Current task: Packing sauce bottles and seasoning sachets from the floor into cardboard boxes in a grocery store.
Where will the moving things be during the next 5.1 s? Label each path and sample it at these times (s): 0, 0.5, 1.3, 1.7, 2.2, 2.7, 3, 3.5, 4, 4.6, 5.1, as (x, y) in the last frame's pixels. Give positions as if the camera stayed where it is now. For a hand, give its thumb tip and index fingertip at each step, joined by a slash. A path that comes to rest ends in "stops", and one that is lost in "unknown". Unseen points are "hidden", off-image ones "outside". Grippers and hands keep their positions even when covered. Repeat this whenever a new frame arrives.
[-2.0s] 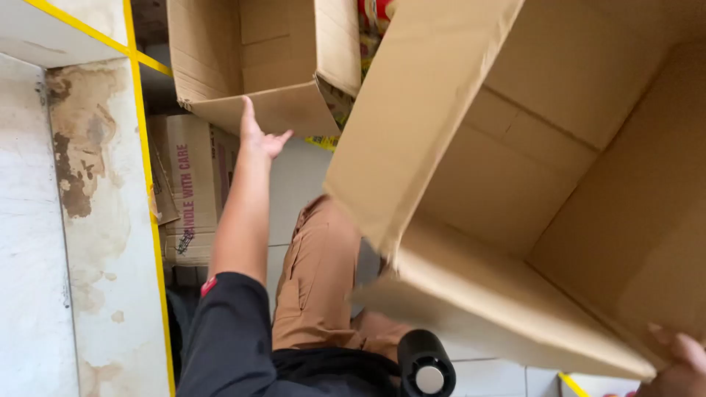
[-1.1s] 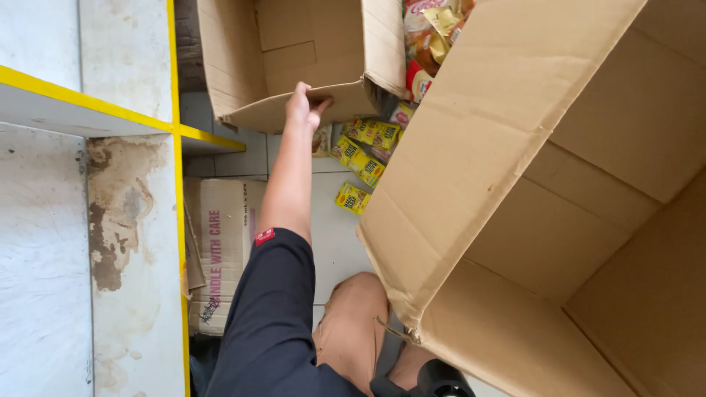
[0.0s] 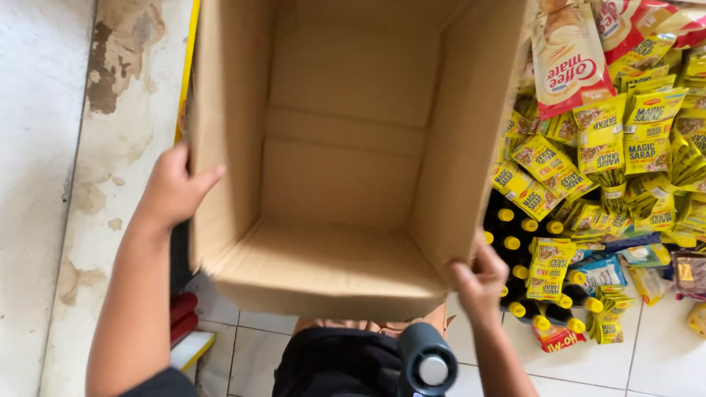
large open cardboard box: (347, 149) (292, 154) (261, 177) (279, 179) (314, 174) (337, 155) (340, 140) (334, 132) (337, 127) (341, 118) (341, 118)
yellow Magic Sarap sachet strip: hidden (500, 96) (500, 96) (473, 42) (504, 64) stops
left hand: (220, 168)/(210, 144) (197, 213)/(187, 188) (153, 255)/(143, 238) (164, 255)/(158, 238) (225, 209)/(218, 198) (259, 152)/(257, 148) (265, 144)/(264, 142) (262, 135)/(260, 132) (311, 196)/(300, 155) (373, 220)/(369, 192) (529, 285)/(542, 270)
right hand: (455, 261)/(454, 237) (407, 231)/(417, 193) (375, 106)/(375, 96) (457, 58)/(477, 22) (413, 183)/(409, 162) (417, 163)/(414, 147) (412, 160)/(416, 137) (402, 153)/(411, 134) (401, 159)/(411, 137) (454, 216)/(462, 205) (525, 304)/(536, 302)

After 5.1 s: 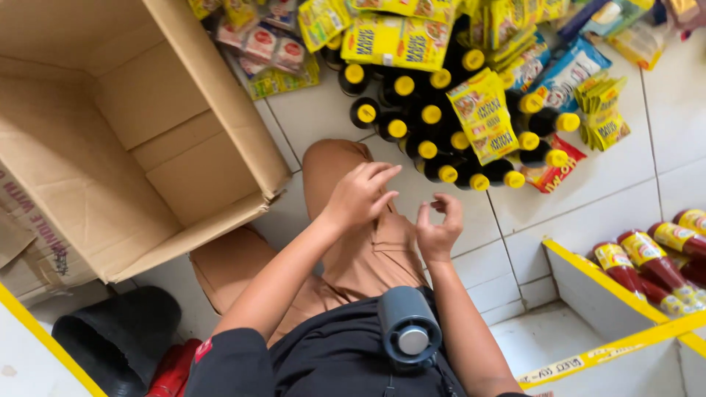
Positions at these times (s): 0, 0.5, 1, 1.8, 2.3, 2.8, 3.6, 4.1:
dark sauce bottle with yellow cap: (439, 168) (439, 168) (476, 181) (284, 117) (158, 73) (197, 45) (177, 51) (122, 42)
left hand: (394, 192)/(396, 168) (462, 200)/(460, 171) (455, 206)/(465, 172) (237, 153)/(215, 111) (126, 91)/(99, 66) (182, 59)/(168, 44) (189, 69)/(171, 57) (133, 48)/(126, 32)
right hand: (422, 203)/(430, 195) (467, 187)/(493, 175) (475, 190)/(501, 182) (249, 146)/(243, 99) (138, 89)/(108, 46) (179, 57)/(175, 26) (172, 63)/(179, 41) (244, 87)/(248, 49)

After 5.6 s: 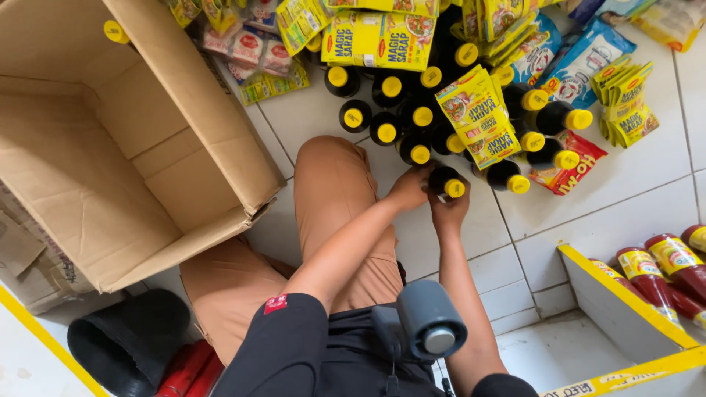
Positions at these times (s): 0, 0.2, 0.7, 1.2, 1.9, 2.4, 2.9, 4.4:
large open cardboard box: (121, 132) (121, 132) (121, 132) (121, 132) (121, 132) (121, 132) (61, 157) (94, 162)
dark sauce bottle with yellow cap: (446, 183) (440, 192) (326, 165) (93, 130) (168, 87) (165, 88) (121, 88) (121, 88)
left hand: (429, 190)/(435, 165) (414, 199)/(425, 183) (307, 185)/(311, 162) (83, 146)/(110, 126) (171, 98)/(179, 93) (174, 97)/(179, 93) (186, 111)/(160, 108) (175, 120)/(160, 116)
right hand: (427, 189)/(453, 173) (423, 204)/(439, 187) (330, 195)/(340, 165) (117, 155)/(87, 106) (174, 102)/(174, 67) (165, 97)/(168, 82) (252, 146)/(252, 130) (409, 173)/(436, 176)

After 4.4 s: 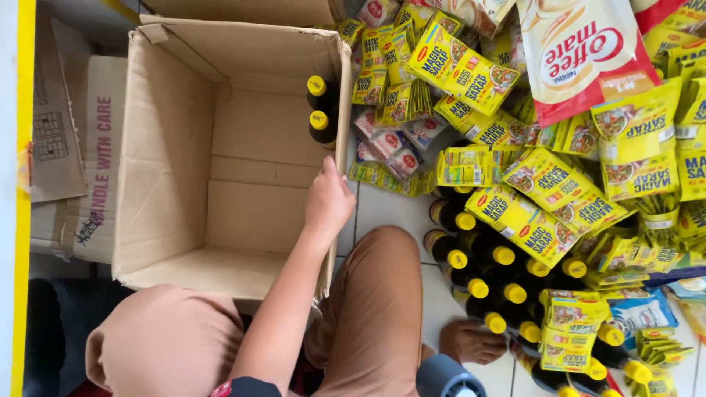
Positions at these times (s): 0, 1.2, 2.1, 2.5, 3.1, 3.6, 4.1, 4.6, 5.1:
large open cardboard box: (237, 160) (285, 133) stops
dark sauce bottle with yellow cap: (481, 310) (481, 310) (498, 343) (509, 354) (432, 264) (287, 79) (317, 75) (327, 77) (328, 80)
left hand: (345, 177)/(334, 165) (459, 322)/(461, 309) (479, 332)/(496, 318) (487, 350)/(496, 342) (396, 272)/(406, 241) (283, 98)/(289, 81) (314, 88)/(322, 85) (321, 89)/(328, 89) (319, 88)/(322, 83)
right hand: (481, 321)/(506, 340) (490, 341)/(521, 353) (490, 362)/(514, 350) (493, 370)/(501, 360) (424, 291)/(438, 272) (292, 110)/(293, 83) (322, 96)/(329, 75) (329, 96)/(338, 80) (331, 109)/(336, 99)

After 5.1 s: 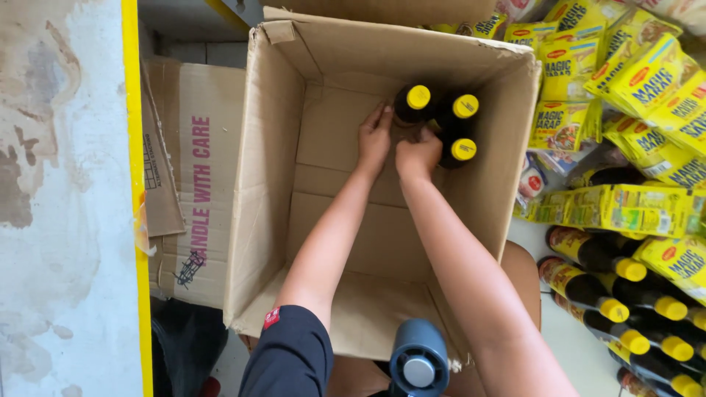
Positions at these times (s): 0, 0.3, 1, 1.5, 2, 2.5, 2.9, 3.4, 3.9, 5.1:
dark sauce bottle with yellow cap: (575, 342) (575, 342) (575, 342) (575, 342) (574, 348) outside (602, 349) (425, 155) (412, 137) (399, 156)
left hand: (389, 108)/(389, 100) (377, 108)/(379, 103) (587, 352)/(588, 336) (553, 354)/(552, 334) (551, 354)/(570, 326) outside/(624, 374) (558, 367)/(578, 328) (396, 171)/(403, 142) (393, 144)/(396, 132) (473, 242)/(472, 214)
right hand: (405, 137)/(410, 123) (404, 150)/(417, 128) outside/(656, 395) (572, 366)/(596, 355) (578, 373)/(594, 360) outside outside/(646, 395) (430, 210)/(433, 176) (418, 163)/(426, 139) (536, 292)/(551, 246)

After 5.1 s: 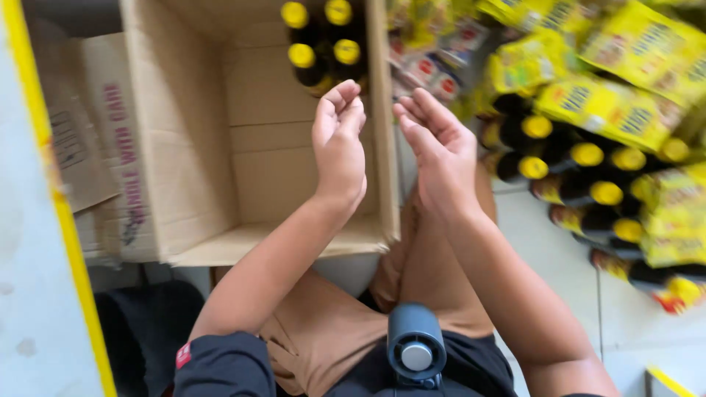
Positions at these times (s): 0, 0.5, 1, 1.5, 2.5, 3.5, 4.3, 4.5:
dark sauce bottle with yellow cap: (611, 251) (611, 251) (599, 258) (596, 264) (363, 88) (306, 50) stops
left hand: (357, 104)/(356, 89) (602, 256)/(612, 249) (569, 268)/(589, 241) (563, 263)/(584, 244) (335, 117)/(331, 83) (297, 70)/(297, 62) (297, 73)/(298, 65) (290, 78)/(291, 74)
right hand: (410, 125)/(417, 92) (609, 274)/(626, 260) (584, 279)/(603, 265) (590, 280)/(601, 266) (379, 131)/(379, 89) (294, 68)/(307, 44) (304, 81)/(311, 67) (298, 92)/(306, 74)

